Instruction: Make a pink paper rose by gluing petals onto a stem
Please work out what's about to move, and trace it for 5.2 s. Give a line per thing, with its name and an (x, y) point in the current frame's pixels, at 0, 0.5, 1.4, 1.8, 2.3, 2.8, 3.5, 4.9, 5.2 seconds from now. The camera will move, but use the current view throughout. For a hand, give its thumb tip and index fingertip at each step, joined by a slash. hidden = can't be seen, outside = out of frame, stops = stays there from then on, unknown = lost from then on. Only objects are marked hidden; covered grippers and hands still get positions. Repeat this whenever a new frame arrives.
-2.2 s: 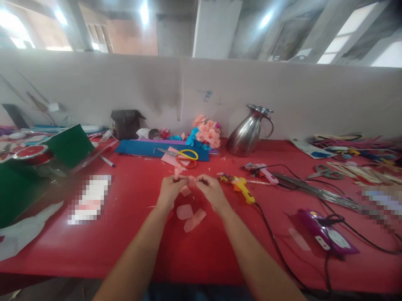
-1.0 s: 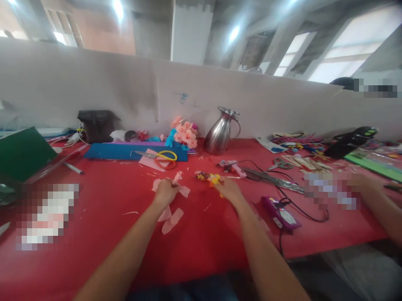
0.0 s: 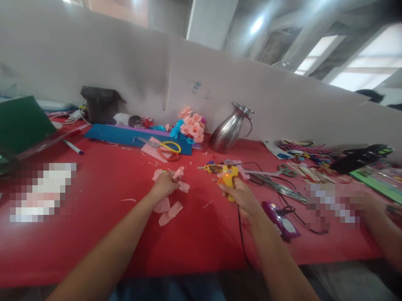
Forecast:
yellow hot glue gun: (229, 173) (213, 184) (209, 185) (210, 183) (212, 181) (217, 175) (220, 178) stops
pink paper rose on a stem: (179, 173) (181, 174) (182, 176) (183, 176) (184, 176) (181, 174) (176, 170) (183, 163) (183, 163)
pink paper petal: (184, 187) (184, 188) (184, 188) (184, 188) (185, 188) (185, 187) (181, 177) (189, 166) (189, 167)
left hand: (178, 186)/(180, 181) (177, 185)/(180, 187) (177, 187)/(180, 188) (177, 187)/(181, 187) (180, 187)/(182, 188) (180, 185)/(181, 185) (187, 182)/(181, 174) (182, 172)/(181, 170) (183, 172)/(182, 171)
right hand: (220, 184)/(220, 177) (209, 192)/(206, 185) (206, 192)/(205, 190) (206, 190)/(206, 187) (207, 187)/(208, 185) (213, 178)/(213, 184) (186, 180)/(182, 180) (193, 164)/(188, 164) (193, 165)/(187, 166)

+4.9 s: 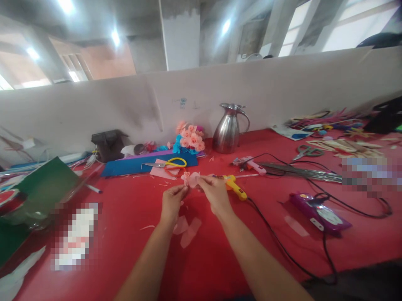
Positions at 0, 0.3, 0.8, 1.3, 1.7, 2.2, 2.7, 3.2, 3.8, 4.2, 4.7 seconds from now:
right hand: (197, 177)/(193, 178) (197, 178)/(192, 180) (196, 179)/(192, 181) (195, 179)/(191, 182) (193, 179)/(190, 182) (195, 184)/(190, 180) (190, 184)/(185, 183) (187, 185)/(185, 182) (188, 185)/(186, 182) (188, 183)/(189, 184) (188, 184)/(188, 186)

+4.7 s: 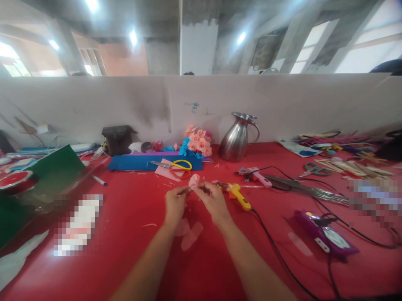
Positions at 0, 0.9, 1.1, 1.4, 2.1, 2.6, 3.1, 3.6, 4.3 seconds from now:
left hand: (191, 190)/(192, 187) (190, 192)/(193, 186) (189, 193)/(193, 187) (188, 192)/(195, 190) (192, 192)/(198, 193) (195, 191)/(195, 185) (191, 187)/(192, 186) (190, 189)/(194, 189) (188, 188)/(189, 183)

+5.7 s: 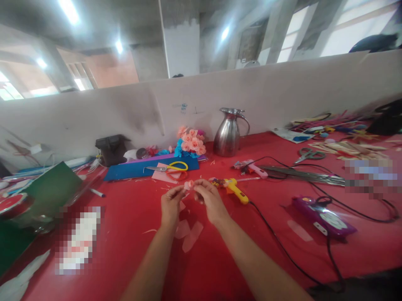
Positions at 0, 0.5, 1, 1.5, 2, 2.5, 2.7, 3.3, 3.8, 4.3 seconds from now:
pink paper rose on a stem: (188, 186) (191, 186) (188, 185) (191, 188) (191, 188) (189, 186) (188, 187) (183, 183) stops
left hand: (186, 189)/(186, 185) (188, 190)/(189, 187) (189, 191)/(189, 188) (191, 192)/(192, 190) (190, 192)/(192, 189) (188, 190)/(188, 186) (187, 190)/(187, 186) (185, 189)/(183, 186) stops
right hand: (195, 187)/(194, 188) (196, 186)/(194, 186) (197, 185)/(194, 190) (197, 184)/(197, 191) (201, 178)/(200, 189) (195, 186)/(193, 192) (192, 189)/(192, 193) (198, 183)/(201, 192) (189, 188)/(187, 189) (188, 188)/(189, 193)

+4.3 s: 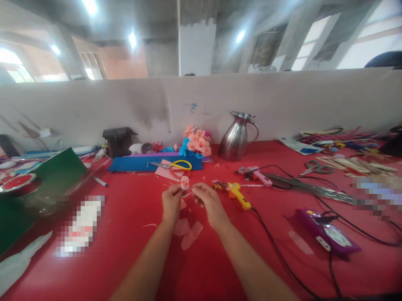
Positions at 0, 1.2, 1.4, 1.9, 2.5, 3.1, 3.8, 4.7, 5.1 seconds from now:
pink paper rose on a stem: (185, 182) (186, 184) (185, 184) (187, 185) (188, 187) (190, 188) (195, 195) (195, 196) (192, 190)
left hand: (187, 190)/(188, 187) (185, 191)/(188, 188) (185, 192)/(188, 189) (188, 192)/(190, 192) (187, 193)/(191, 190) (189, 194)/(193, 191) (190, 194)/(197, 194) (188, 197)/(195, 201) (191, 195)/(194, 194)
right hand: (193, 188)/(193, 192) (188, 192)/(187, 196) (187, 193)/(188, 199) (191, 190)/(188, 195) (197, 186)/(197, 195) (197, 189)/(197, 192) (203, 186)/(200, 185) (199, 191)/(198, 197) (205, 179)/(199, 185)

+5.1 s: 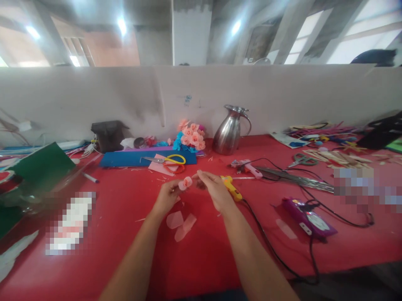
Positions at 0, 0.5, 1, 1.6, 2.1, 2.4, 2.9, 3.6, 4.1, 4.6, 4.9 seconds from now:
yellow hot glue gun: (229, 184) (229, 184) (229, 184) (229, 184) (225, 183) (225, 172) (205, 176) (202, 182) (203, 182) (202, 184) (208, 180)
pink paper rose on a stem: (186, 183) (185, 178) (187, 178) (177, 172) stops
left hand: (185, 188)/(188, 187) (186, 186)/(190, 186) (187, 185)/(189, 184) (180, 177)/(182, 176) (177, 178)/(178, 177) (176, 178)/(174, 179) (178, 180)/(176, 181) (179, 180)/(176, 184) (180, 179)/(177, 184) (180, 179)/(177, 184) (176, 179)/(174, 182)
right hand: (199, 172)/(193, 178) (189, 181)/(189, 183) (191, 180)/(192, 184) (200, 176)/(198, 179) (227, 190)/(228, 189) (219, 182)/(219, 177) (200, 183)/(204, 176) (197, 187)/(197, 185) (197, 187)/(197, 186) (196, 189)/(197, 189) (201, 185)/(204, 187)

